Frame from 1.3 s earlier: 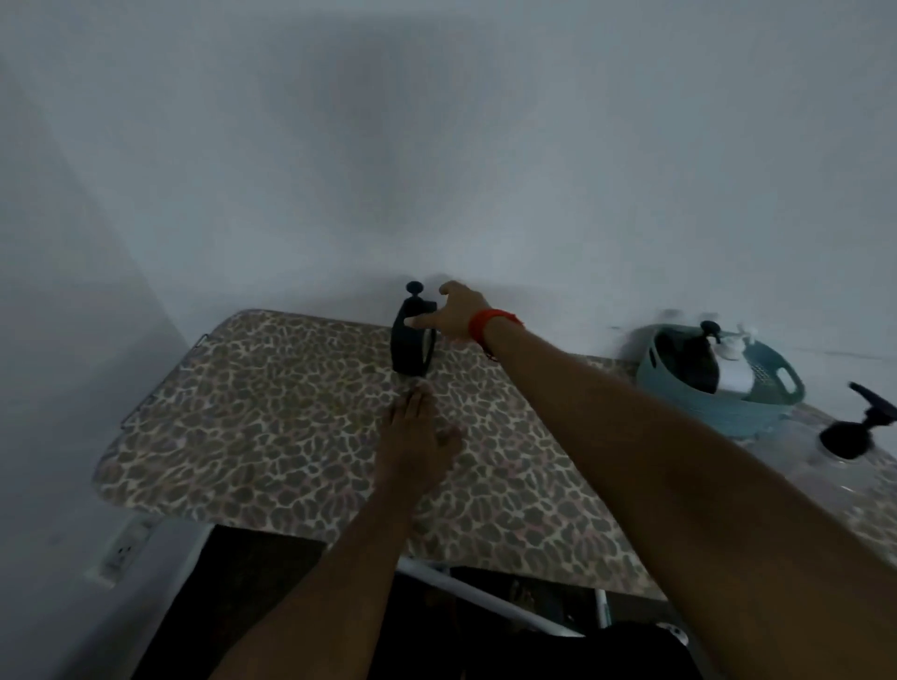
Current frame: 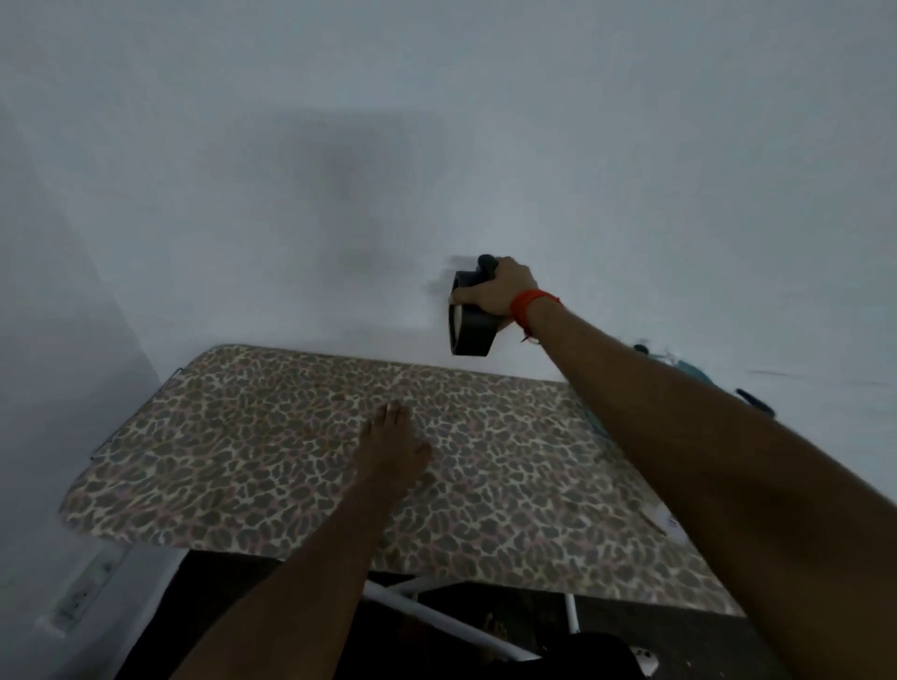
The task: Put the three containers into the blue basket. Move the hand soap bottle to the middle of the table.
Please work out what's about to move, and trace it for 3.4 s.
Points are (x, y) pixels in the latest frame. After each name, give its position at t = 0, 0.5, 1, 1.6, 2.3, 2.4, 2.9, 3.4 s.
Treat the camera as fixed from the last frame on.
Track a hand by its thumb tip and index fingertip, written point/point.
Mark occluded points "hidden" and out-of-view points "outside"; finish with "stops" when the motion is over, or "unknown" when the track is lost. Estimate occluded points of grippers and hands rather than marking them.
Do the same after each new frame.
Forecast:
black pump bottle: (472, 315) (711, 300) (712, 374) (695, 394) (703, 390) stops
clear labeled soap pump bottle: (673, 522) (673, 522) (673, 522) (673, 522) (673, 522) (673, 522) (673, 522) (700, 475)
left hand: (429, 438)/(399, 401) (567, 444)/(534, 402) (581, 451)/(551, 414) (579, 451)/(551, 413) (577, 452)/(551, 416) (574, 452)/(555, 417) (654, 514)/(659, 461) (633, 464)/(637, 437)
right hand: (450, 294)/(482, 267) (690, 280)/(722, 251) (690, 358)/(714, 336) (672, 385)/(689, 374) (698, 397)/(718, 366) (720, 398)/(737, 373) (724, 540)/(717, 494) (684, 501)/(692, 470)

